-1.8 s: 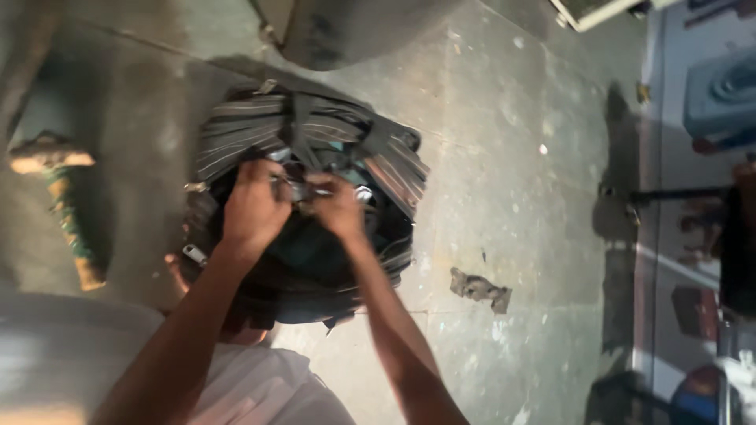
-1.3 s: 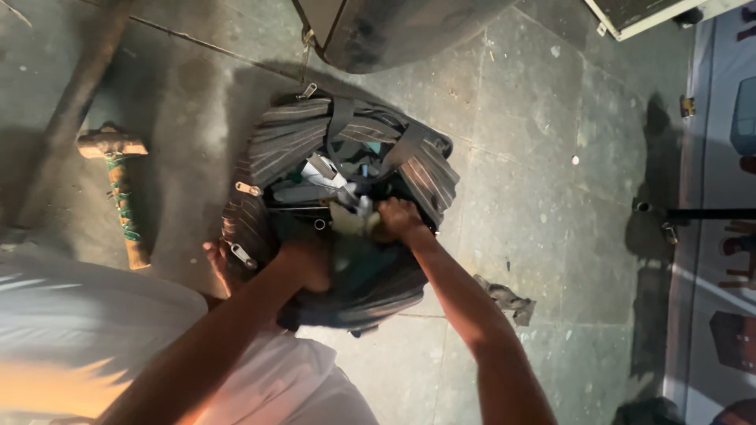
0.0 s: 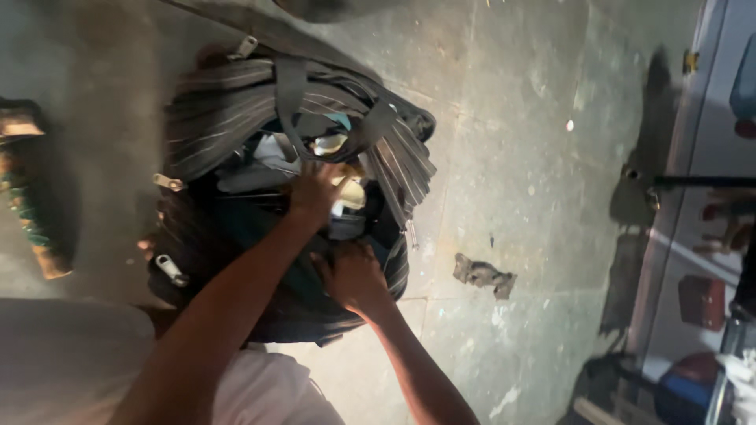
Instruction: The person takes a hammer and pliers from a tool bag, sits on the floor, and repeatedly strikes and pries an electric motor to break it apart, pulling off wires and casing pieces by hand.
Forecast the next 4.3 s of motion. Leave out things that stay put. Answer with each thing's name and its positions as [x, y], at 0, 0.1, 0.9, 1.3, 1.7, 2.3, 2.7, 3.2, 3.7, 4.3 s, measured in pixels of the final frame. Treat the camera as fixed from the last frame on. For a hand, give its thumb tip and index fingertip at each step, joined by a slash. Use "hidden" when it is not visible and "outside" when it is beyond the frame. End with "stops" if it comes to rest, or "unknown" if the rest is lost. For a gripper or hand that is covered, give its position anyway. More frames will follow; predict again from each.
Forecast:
black pinstriped tool bag: [289, 198] [287, 197] [290, 189] [274, 189] [270, 196] [270, 195] [276, 198] [282, 195] [295, 191] [304, 190]
roll of yellowish tape: [347, 191] [341, 195] [285, 163] [312, 146] [335, 178] [333, 168] [326, 166] stops
left hand: [342, 185]/[358, 166] [341, 181]/[353, 161] [278, 188]/[273, 150] [310, 208]/[314, 162] [318, 203]/[337, 176] [293, 188]/[336, 168] [347, 222]/[345, 220] [349, 219]/[351, 211] [346, 172]/[361, 176] [357, 173]/[368, 186]
right hand: [313, 257]/[334, 252] [315, 257]/[334, 251] [305, 239]/[324, 243] [302, 237]/[312, 235] [316, 263]/[326, 267] [316, 257]/[325, 262] [321, 256]/[325, 258] [330, 255]/[330, 260] [367, 235]/[354, 241] [390, 213]/[377, 208]

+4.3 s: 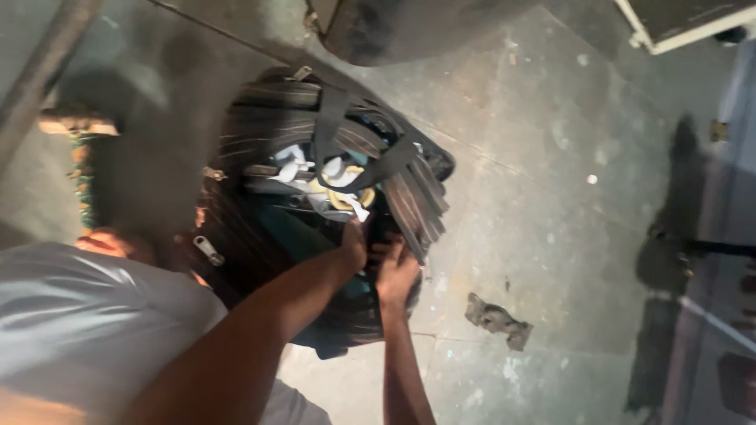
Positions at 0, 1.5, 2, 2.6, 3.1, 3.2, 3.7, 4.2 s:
black pinstriped tool bag: [321, 213] outside stops
left hand: [372, 200]/[381, 213] outside outside outside outside outside outside outside
right hand: [399, 240]/[387, 235] [401, 184]/[369, 167] outside outside outside outside outside outside

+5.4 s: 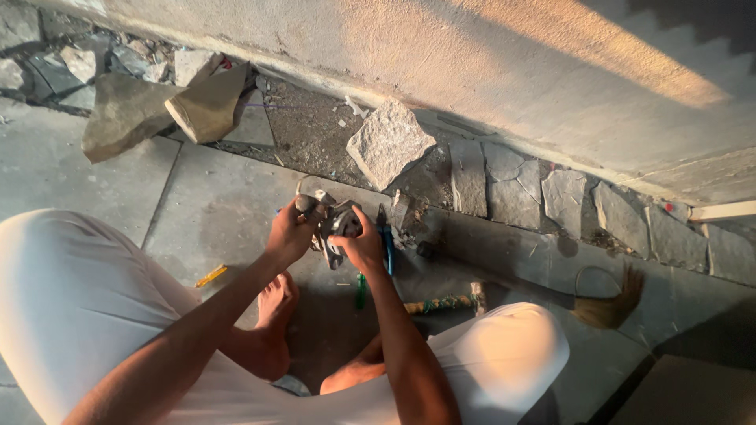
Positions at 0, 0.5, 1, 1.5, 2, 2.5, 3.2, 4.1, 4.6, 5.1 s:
hammer with green-wrapped wooden handle: [454, 302] [454, 302] [454, 302] [454, 302] [454, 302] [454, 302] [451, 297] [398, 331] [395, 261] [437, 256]
dark metal chisel: [304, 208] [289, 206] [316, 211] [335, 221] [362, 232] [373, 233] [375, 231] [371, 228] [366, 235] [371, 238]
small electric motor with wires: [337, 229] [335, 227] [353, 253] [356, 253] [362, 260] [356, 265] stops
left hand: [323, 206]/[321, 208] [309, 200]/[307, 205] [330, 206]/[330, 210] [350, 221]/[350, 224] [370, 242]/[367, 230] [369, 247]/[370, 230] [365, 246]/[377, 234] [373, 240]/[379, 228] [361, 250]/[368, 235] [364, 252]/[370, 230]
right hand: [327, 237]/[352, 204] [326, 231]/[361, 207] [353, 268]/[372, 227] [356, 270]/[373, 229] [354, 270]/[373, 231] [393, 261]/[396, 250] [447, 275]/[452, 285] [399, 344]/[398, 353] [400, 292]/[409, 266] [421, 292]/[431, 265]

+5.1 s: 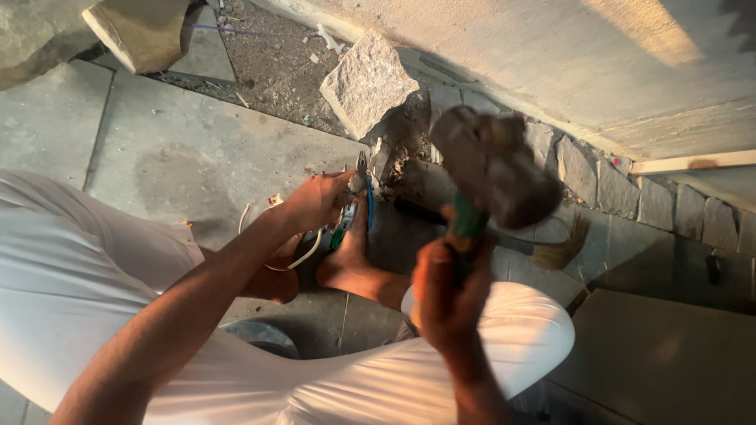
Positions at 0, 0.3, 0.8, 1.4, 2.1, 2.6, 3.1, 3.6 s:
hammer with green-wrapped wooden handle: [470, 215] [406, 199] [391, 206] [392, 207] [420, 212] [399, 205] [490, 193] [542, 158]
dark metal chisel: [353, 188] [345, 182] [347, 185] [351, 186] [367, 199] [358, 188] [351, 176] [351, 178]
left hand: [346, 203]/[352, 179] [347, 197]/[352, 184] [346, 201]/[350, 186] [346, 198]/[351, 184] [351, 208]/[368, 187] [355, 199]/[356, 183] [350, 191]/[349, 180] [354, 191]/[351, 178]
right hand: [430, 248]/[438, 220] [398, 229]/[395, 234] [380, 228]/[387, 234] [405, 229]/[402, 230] [407, 239]/[407, 253] [397, 231]/[397, 236] [442, 212]/[443, 204] [483, 215]/[475, 207]

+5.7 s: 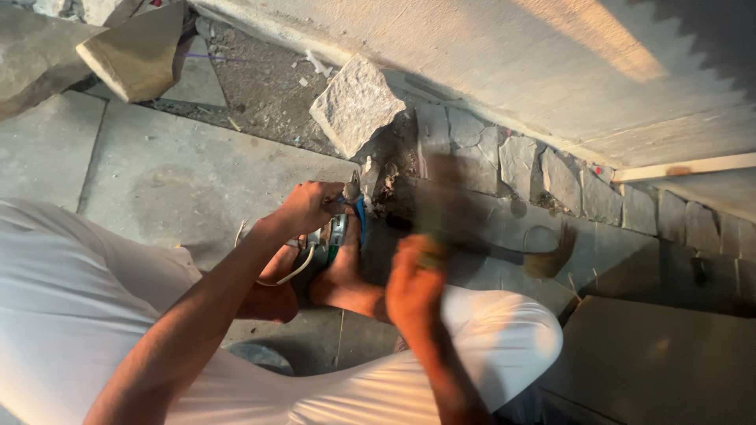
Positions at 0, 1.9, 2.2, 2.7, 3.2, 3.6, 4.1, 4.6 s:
hammer with green-wrapped wooden handle: [437, 230] [401, 207] [436, 205] [449, 238] [436, 238] [482, 265] [361, 202] [228, 160]
dark metal chisel: [347, 195] [342, 194] [318, 181] [231, 164] [241, 213] [247, 211] [141, 184] [135, 194]
left hand: [343, 209]/[341, 199] [344, 209]/[340, 198] [329, 187]/[332, 175] [227, 132]/[229, 140] [266, 191]/[259, 201] [275, 190]/[267, 197] [161, 139]/[158, 151] [133, 146]/[134, 155]
right hand: [413, 244]/[406, 239] [384, 225]/[396, 224] [426, 229]/[415, 236] [443, 252]/[429, 256] [431, 252]/[416, 259] [443, 263]/[440, 259] [313, 162]/[303, 166] [200, 140]/[214, 134]

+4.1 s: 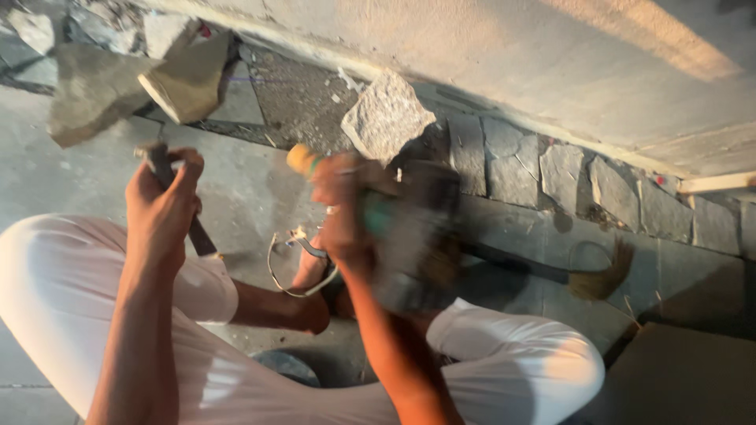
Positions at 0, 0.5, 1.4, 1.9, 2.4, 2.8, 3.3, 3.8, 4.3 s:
hammer with green-wrapped wooden handle: [384, 218] [260, 176] [269, 169] [263, 208] [243, 191] [262, 212] [304, 176] [459, 357] [515, 306]
dark metal chisel: [180, 201] [175, 210] [150, 210] [157, 208] [161, 210] [167, 209] [199, 203] [301, 226] [358, 266]
left hand: [198, 159]/[196, 170] [174, 166]/[176, 174] [143, 162]/[142, 169] [149, 164]/[149, 168] [151, 164]/[150, 169] [157, 162]/[155, 167] [207, 159]/[205, 170] [317, 211]/[317, 215] [366, 271]/[372, 267]
right hand: [336, 179]/[327, 183] [236, 158]/[248, 152] [241, 151]/[252, 147] [225, 193]/[229, 195] [196, 160]/[202, 159] [233, 204]/[240, 201] [273, 174]/[282, 200] [423, 330]/[424, 323] [473, 276]/[484, 292]

